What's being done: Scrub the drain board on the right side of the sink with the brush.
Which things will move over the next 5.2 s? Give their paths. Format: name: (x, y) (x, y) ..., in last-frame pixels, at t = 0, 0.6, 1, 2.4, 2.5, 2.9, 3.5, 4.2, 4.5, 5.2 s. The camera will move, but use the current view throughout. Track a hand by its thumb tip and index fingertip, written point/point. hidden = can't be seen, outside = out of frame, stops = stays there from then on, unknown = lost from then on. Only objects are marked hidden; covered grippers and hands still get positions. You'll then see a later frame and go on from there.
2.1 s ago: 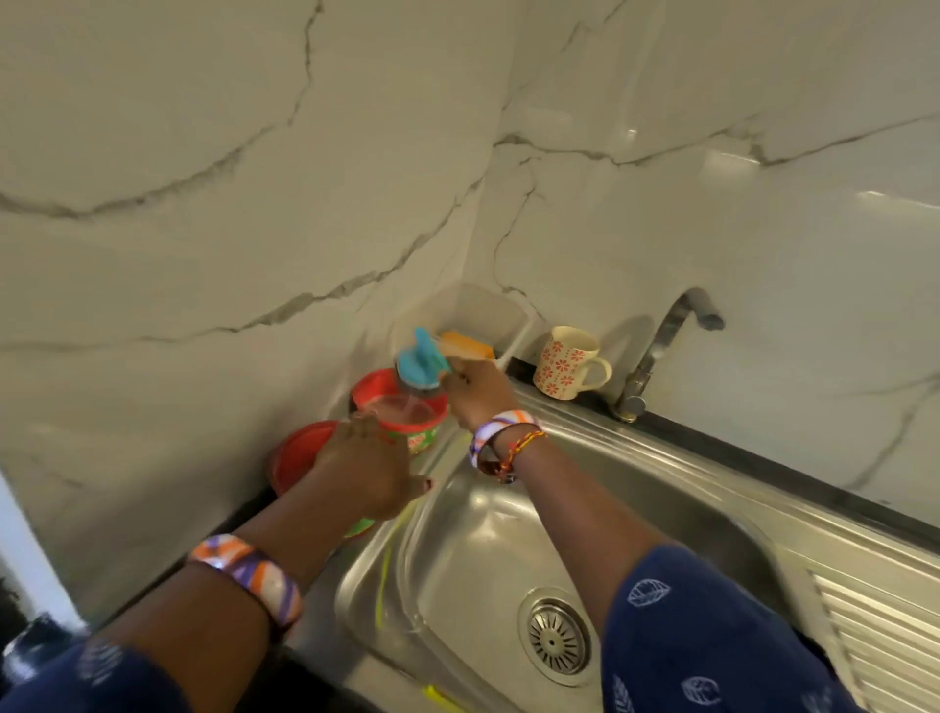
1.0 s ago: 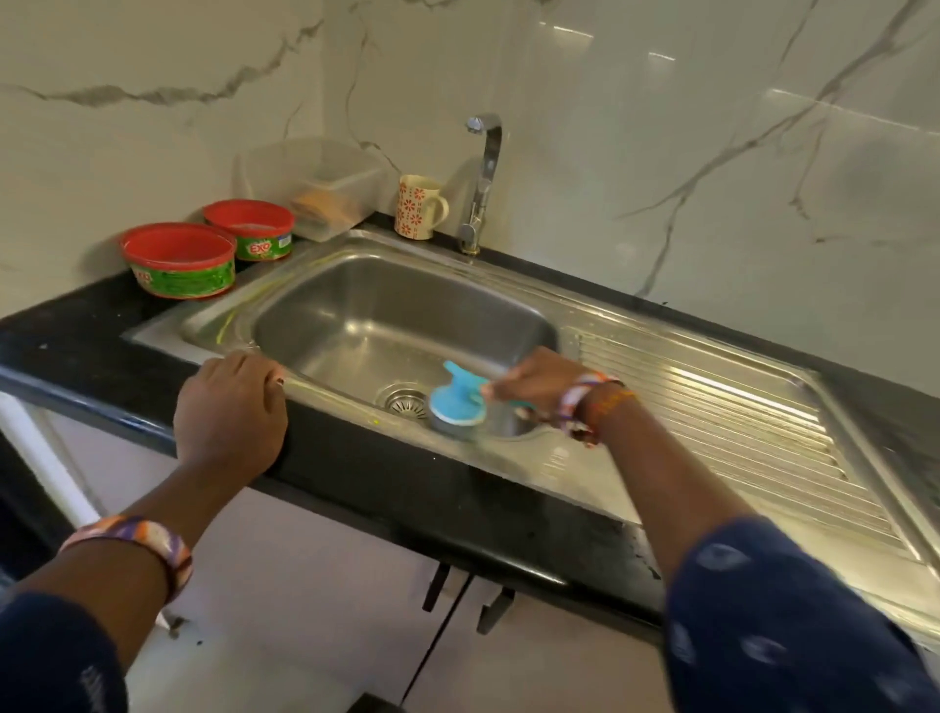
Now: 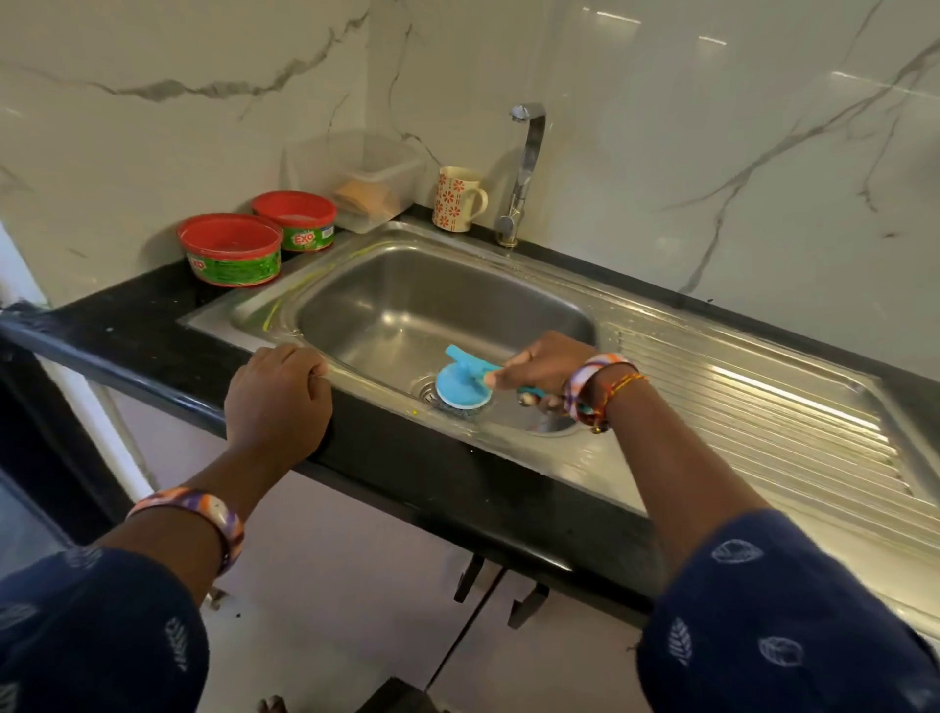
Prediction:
blue scrub brush: (473, 378) (679, 423) (629, 420) (377, 337) (344, 322) (628, 434) (351, 325) (329, 318) (398, 344) (343, 338)
left hand: (312, 369)/(316, 378) (308, 371)/(310, 372) (298, 369)/(295, 358) (264, 388)/(236, 349) (260, 388)/(234, 350) (269, 389)/(239, 353) (269, 384)/(243, 346) (277, 381)/(251, 345) (271, 384)/(251, 358) (266, 384)/(232, 342)
right hand: (498, 389)/(514, 404) (684, 413)/(703, 431) (650, 415)/(669, 436) (381, 326)/(411, 345) (350, 316)/(380, 329) (634, 436)/(659, 447) (364, 328)/(400, 336) (334, 310)/(362, 325) (404, 338)/(434, 351) (356, 327)/(333, 312)

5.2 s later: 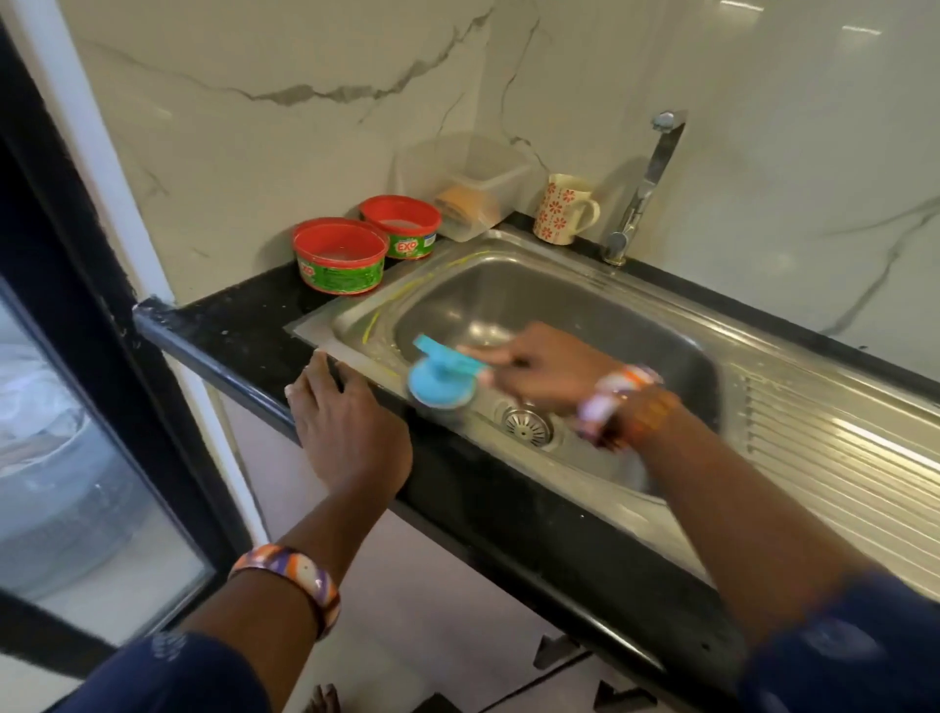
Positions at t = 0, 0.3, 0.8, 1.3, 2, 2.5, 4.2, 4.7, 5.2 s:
blue scrub brush: (449, 370) (475, 383) (497, 391) (566, 414) (371, 314) (593, 429) hidden (407, 328) (818, 551)
left hand: (362, 406)/(334, 358) (354, 407)/(327, 363) (363, 409)/(339, 371) (360, 406)/(335, 361) (363, 398)/(344, 346) (364, 402)/(347, 353) (364, 406)/(348, 359) (359, 404)/(346, 355) (364, 413)/(352, 373)
right hand: (466, 361)/(440, 340) (498, 371)/(487, 389) (503, 365)/(505, 379) (578, 396)/(572, 402) (418, 343)/(403, 332) (618, 458)/(612, 446) unknown

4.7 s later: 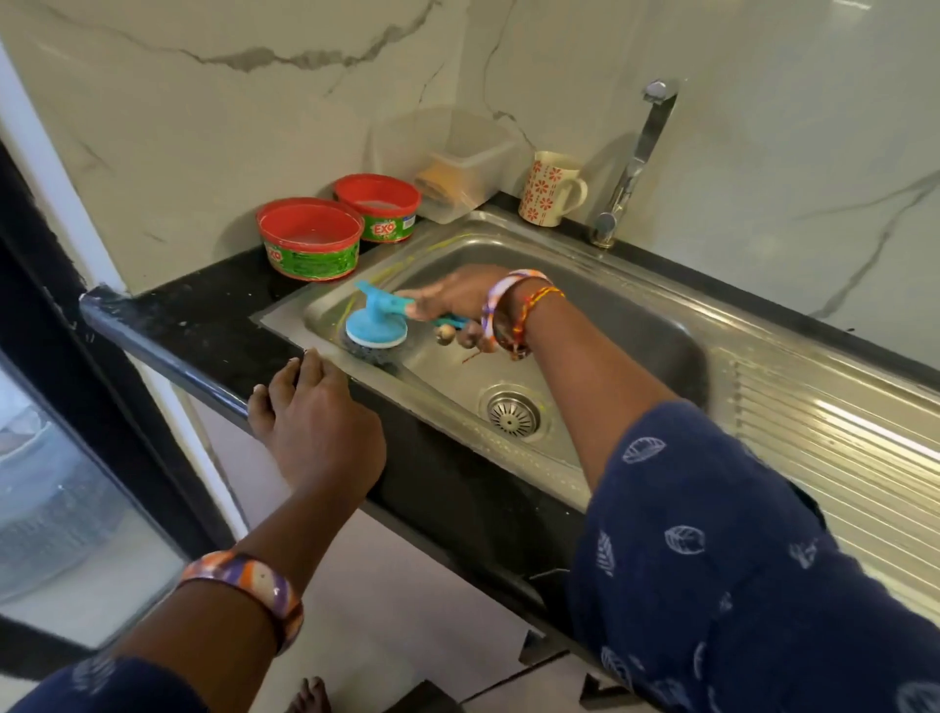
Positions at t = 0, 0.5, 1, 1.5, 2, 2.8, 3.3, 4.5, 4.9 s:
blue scrub brush: (385, 316) (818, 547) (364, 328) (756, 503) (375, 314) (387, 149) (388, 187) (454, 227) (492, 218)
left hand: (334, 398)/(319, 345) (340, 408)/(326, 365) (325, 403)/(287, 354) (333, 408)/(295, 354) (305, 361)/(318, 344) (370, 188)/(371, 193) (383, 216)/(375, 212) (271, 295)/(267, 270) (282, 300)/(272, 279)
right hand: (420, 321)/(418, 318) (895, 571)/(811, 532) (395, 325)/(389, 322) (790, 536)/(750, 491) (396, 304)/(389, 298) (405, 169)/(392, 152) (400, 185)/(393, 189) (477, 226)/(471, 221) (511, 213)/(509, 211)

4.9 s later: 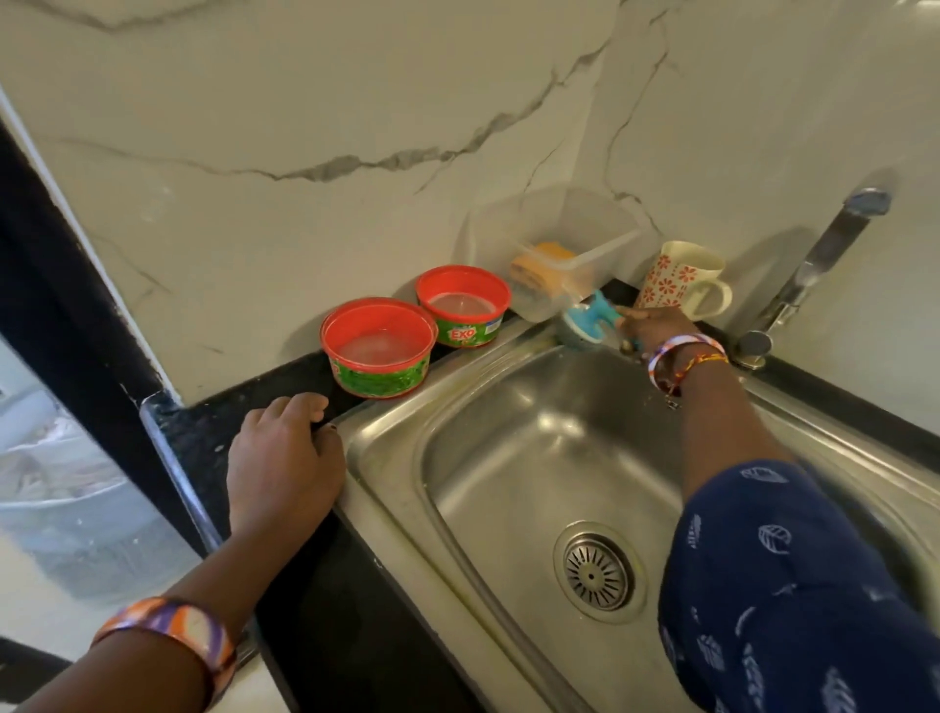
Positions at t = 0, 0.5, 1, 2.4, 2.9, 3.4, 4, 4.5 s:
blue scrub brush: (595, 319) (416, 419) (613, 313) (605, 301) (569, 328) (503, 366) (414, 416) (405, 412)
left hand: (324, 424)/(322, 393) (316, 422)/(315, 388) (313, 418)/(314, 386) (319, 413)/(316, 381) (318, 412)/(316, 376) (315, 419)/(314, 380) stops
right hand: (619, 318)/(618, 311) (446, 444)/(444, 396) (622, 326)/(626, 319) (617, 303)/(620, 299) (568, 343)/(567, 332) (536, 381)/(538, 364) (453, 421)/(448, 403) (425, 420)/(422, 413)

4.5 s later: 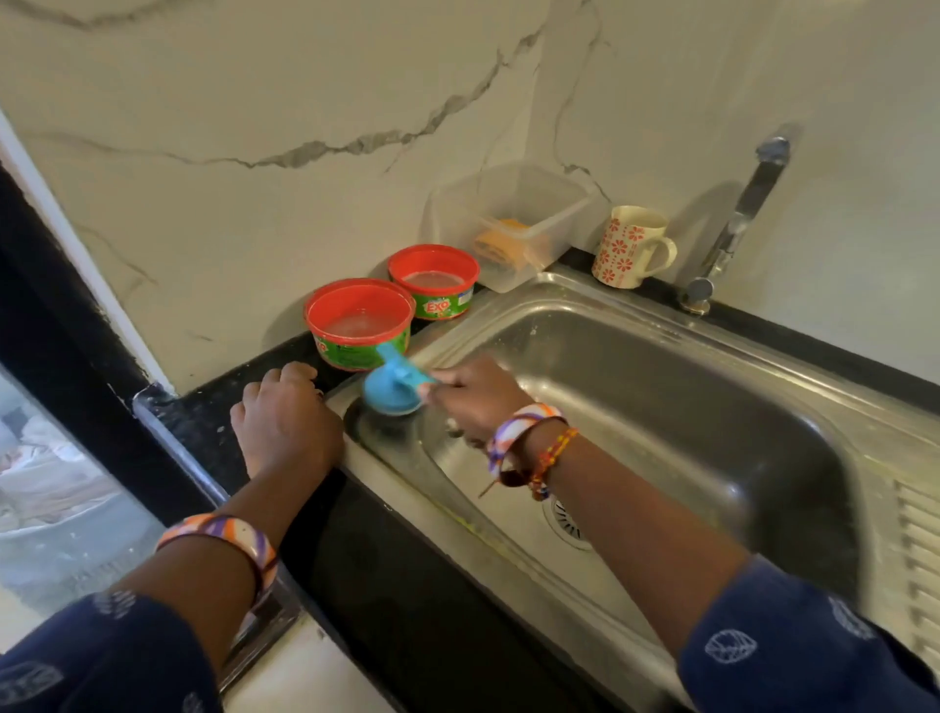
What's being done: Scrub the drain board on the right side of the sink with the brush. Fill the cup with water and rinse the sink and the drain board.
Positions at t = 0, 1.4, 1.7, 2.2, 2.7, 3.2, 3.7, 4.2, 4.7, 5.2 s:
blue scrub brush: (399, 382) (641, 637) (363, 403) outside (354, 393) (534, 297) (847, 391) (695, 336) (494, 383) (227, 378)
left hand: (310, 398)/(301, 364) (309, 416)/(318, 375) (306, 409)/(316, 366) (314, 413)/(324, 376) (310, 412)/(313, 370) (429, 424)/(425, 417) (512, 396)/(498, 372) (466, 386)/(457, 394) (286, 430)/(296, 419) (246, 506)/(268, 477)
right hand: (419, 386)/(415, 383) (615, 574)/(656, 571) (421, 409)/(430, 417) outside (399, 404)/(405, 393) (542, 305)/(539, 313) (893, 420)/(898, 433) (709, 342)/(708, 351) (506, 366)/(511, 362) (278, 429)/(271, 371)

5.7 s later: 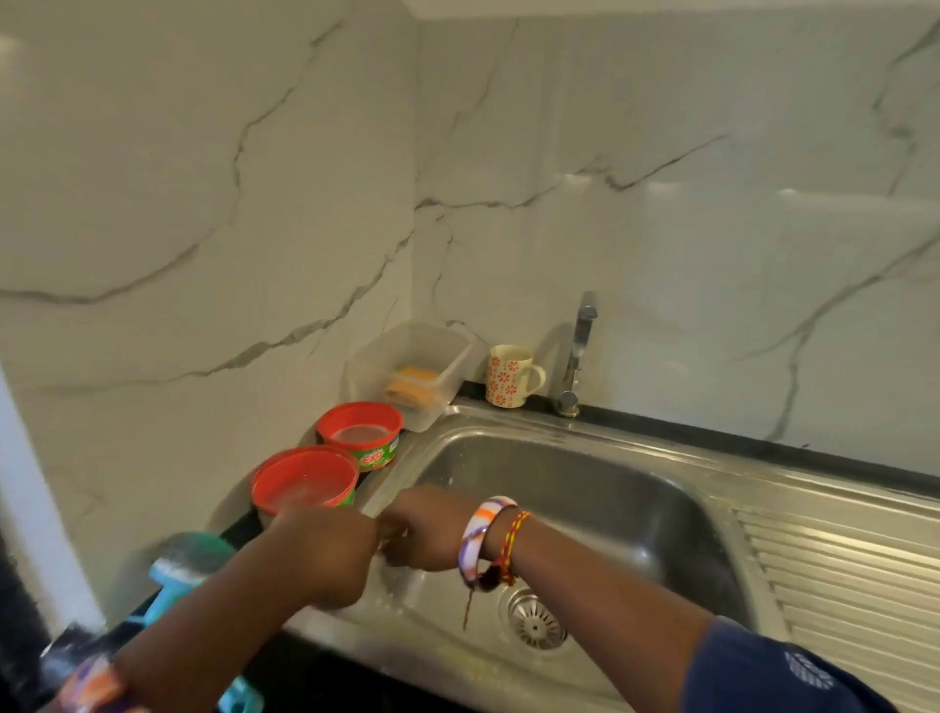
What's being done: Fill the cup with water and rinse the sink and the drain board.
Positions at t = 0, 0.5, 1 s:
left hand: (371, 547)/(380, 535) (500, 376)/(497, 373) (504, 363)/(499, 367)
right hand: (395, 532)/(379, 525) (541, 349)/(546, 353) (522, 349)/(521, 371)

